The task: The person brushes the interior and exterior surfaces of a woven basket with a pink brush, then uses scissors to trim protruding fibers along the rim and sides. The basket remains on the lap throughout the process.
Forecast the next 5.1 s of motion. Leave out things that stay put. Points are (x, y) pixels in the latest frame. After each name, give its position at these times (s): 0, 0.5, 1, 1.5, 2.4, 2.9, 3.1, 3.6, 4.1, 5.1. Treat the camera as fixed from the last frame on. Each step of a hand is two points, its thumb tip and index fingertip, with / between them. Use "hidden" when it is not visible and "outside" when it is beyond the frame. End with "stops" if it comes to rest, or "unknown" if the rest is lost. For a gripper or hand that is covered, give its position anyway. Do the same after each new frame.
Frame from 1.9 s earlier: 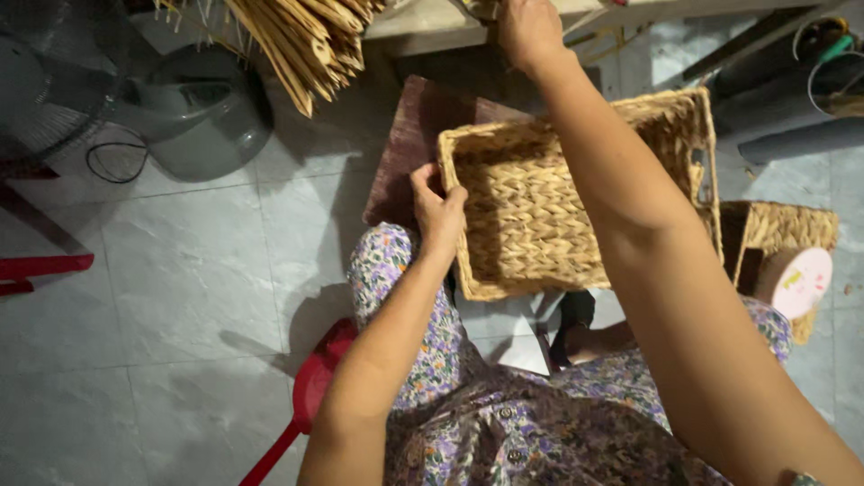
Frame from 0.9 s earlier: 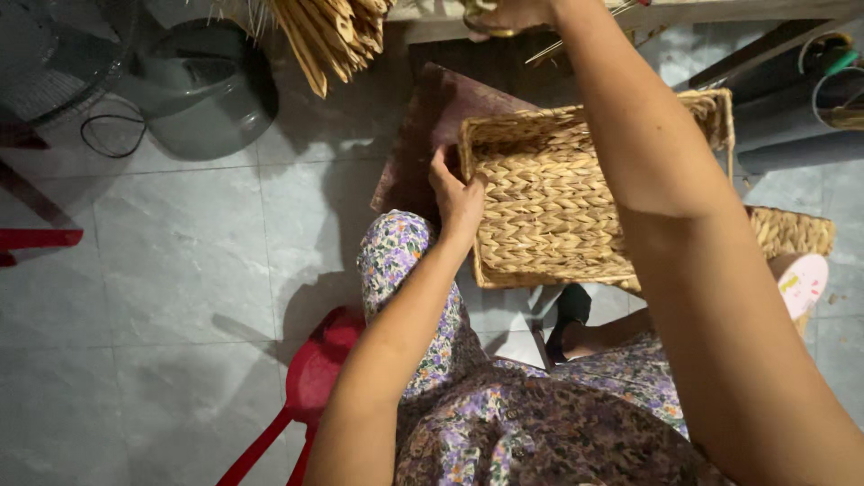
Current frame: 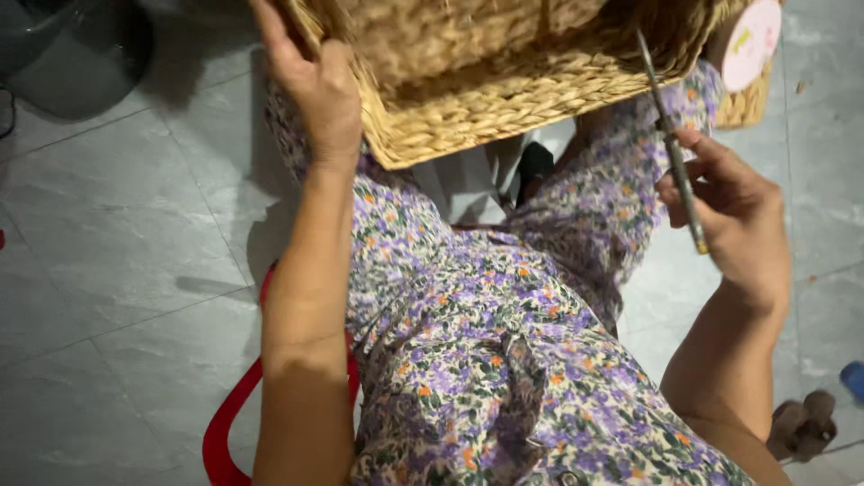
rectangular woven basket: (499, 47) (520, 85) (527, 95) (519, 72) (512, 62) (506, 51) (508, 46) (523, 59) (517, 43) (508, 39)
metal scissors: (670, 135) (597, 188) (583, 185) (581, 184) (565, 170) (558, 165) (556, 166) (569, 155) (575, 144) (563, 31)
left hand: (336, 47)/outside (345, 41)/(329, 2) (371, 31)/(356, 29) (505, 125)/(506, 116) (506, 126)/(501, 118) (503, 126)/(500, 118) (503, 119)/(499, 112) (367, 66)/(372, 69) (353, 21)/outside (342, 30)/outside
right hand: (667, 189)/(682, 133) (602, 242)/(615, 180) (590, 228)/(597, 178) (592, 227)/(598, 178) (577, 210)/(579, 159) (565, 202)/(570, 148) (563, 203)/(565, 153) (587, 193)/(585, 150) (589, 188)/(593, 134) (559, 67)/outside

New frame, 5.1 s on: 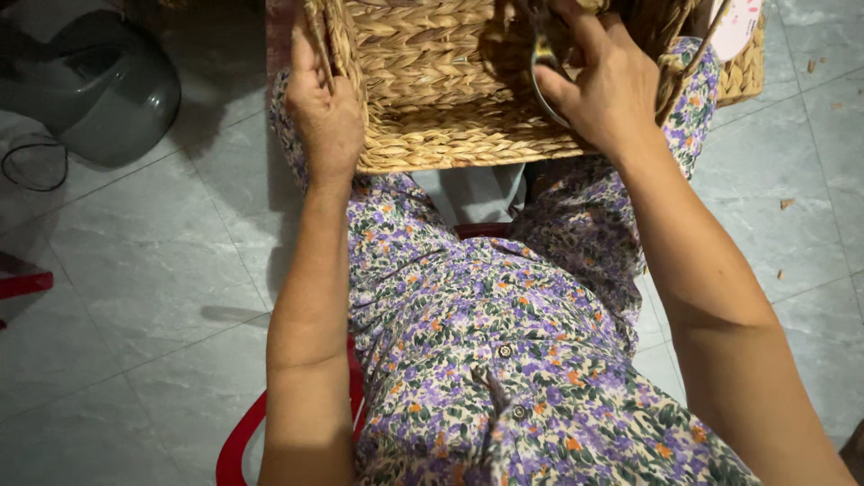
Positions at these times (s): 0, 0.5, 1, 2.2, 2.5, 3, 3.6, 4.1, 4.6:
metal scissors: (543, 40) (530, 22) (537, 13) (584, 69) (573, 97) (571, 112) (570, 129) (533, 105) (511, 101)
left hand: (337, 67)/(310, 10) (341, 75)/(305, 6) (343, 76)/(308, 14) (343, 74)/(301, 7) (357, 49)/outside (470, 27)/(492, 2) (430, 38)/(437, 34) (424, 76)/(438, 51) (414, 72)/(419, 60)
right hand: (544, 76)/(565, 6) (534, 47)/outside (546, 43)/outside (581, 116)/(604, 58) (567, 146)/(591, 90) (569, 157)/(589, 105) (575, 171)/(590, 119) (550, 147)/(544, 87) (527, 133)/(516, 81)

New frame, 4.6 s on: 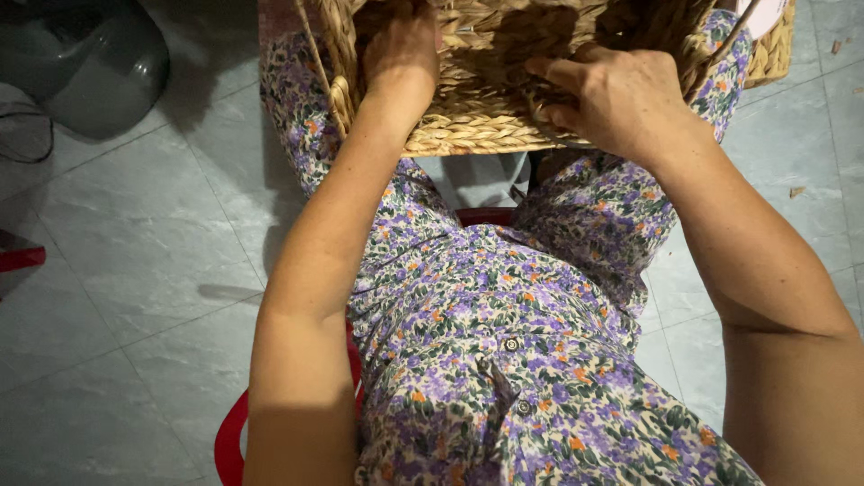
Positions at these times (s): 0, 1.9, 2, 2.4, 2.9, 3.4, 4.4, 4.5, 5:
rectangular woven basket: (510, 47) hidden hidden (496, 55) (513, 60) (525, 67) (485, 61) (481, 65) (482, 67)
metal scissors: (529, 81) (823, 50) (817, 50) (660, 64) (658, 75) (664, 105) (602, 182) (603, 187) (603, 177)
right hand: (544, 118)/(535, 59) (760, 80)/(804, 54) (749, 80)/(795, 53) (615, 103)/(660, 61) (614, 111)/(656, 74) (622, 129)/(668, 96) (606, 228)/(616, 182) (608, 232)/(618, 188) (608, 223)/(619, 176)

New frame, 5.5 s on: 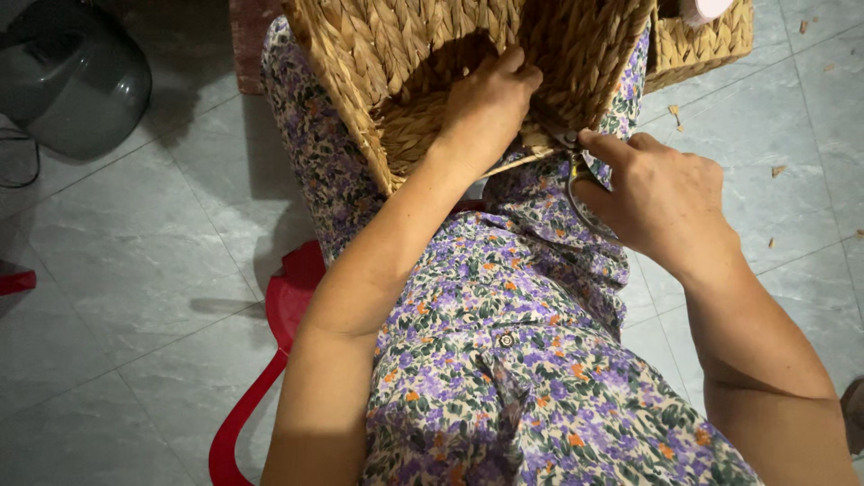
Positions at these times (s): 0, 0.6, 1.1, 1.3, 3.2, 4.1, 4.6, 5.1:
rectangular woven basket: (459, 54) (473, 40) (481, 21) (490, 16) hidden (492, 50) stops
metal scissors: (574, 146) (573, 137) outside outside (596, 138) (577, 137) (572, 131) (498, 142)
left hand: (518, 100)/(531, 81) (535, 83)/(541, 64) (536, 60)/(528, 56) (536, 82)/(529, 77) unknown
right hand: (580, 187)/(587, 138) (583, 179)/(585, 128) (676, 68)/outside (636, 6)/outside (604, 187)/(603, 127) (593, 181)/(585, 122) (589, 181)/(582, 119) (526, 187)/(505, 132)

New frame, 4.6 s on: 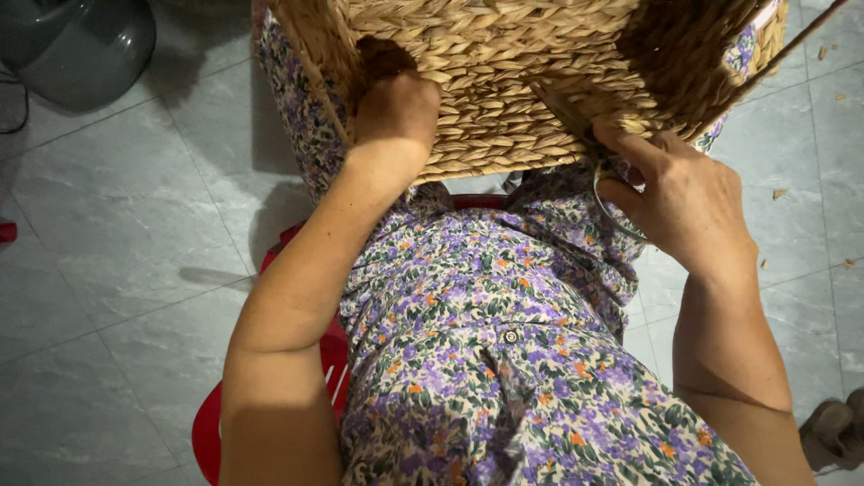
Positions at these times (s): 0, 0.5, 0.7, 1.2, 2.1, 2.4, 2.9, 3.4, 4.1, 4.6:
rectangular woven basket: (520, 57) (525, 55) (524, 50) (525, 49) (527, 50) (525, 51) (514, 53) (515, 51) (512, 45) (516, 27)
metal scissors: (594, 140) (522, 144) (511, 142) (508, 140) (570, 161) (568, 161) (586, 140) (557, 121) (554, 131) (574, 124)
left hand: (419, 98)/(423, 103) (425, 102)/(426, 111) (422, 109)/(422, 113) (429, 105)/(434, 80) (463, 130)/(470, 111) (473, 98)/(498, 87) (478, 74)/(484, 75) (484, 86)/(488, 63) (480, 62)/(484, 39) (476, 112)/(484, 89)
right hand: (605, 191)/(606, 130) (545, 191)/(530, 134) (533, 183)/(515, 128) (530, 180)/(512, 124) (589, 204)/(588, 158) (585, 208)/(584, 162) (599, 187)/(602, 132) (582, 166)/(571, 104) (577, 175)/(570, 126) (590, 166)/(588, 114)

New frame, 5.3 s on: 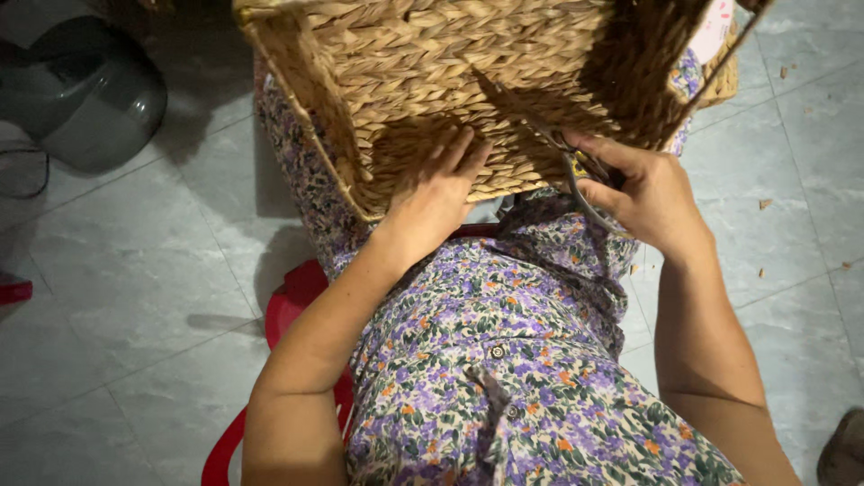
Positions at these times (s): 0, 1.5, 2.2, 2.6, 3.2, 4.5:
rectangular woven basket: (486, 88) (500, 83) (494, 73) (491, 67) (461, 81) (484, 78)
metal scissors: (562, 142) (687, 125) (663, 128) (680, 91) (674, 138) (664, 115)
left hand: (480, 199)/(486, 138) (439, 21)/(429, 31) unknown
right hand: (579, 189)/(579, 136) (661, 155)/(686, 121) (632, 162)/(633, 130) (649, 119)/(675, 81) (644, 180)/(693, 125) (640, 98)/(680, 54)

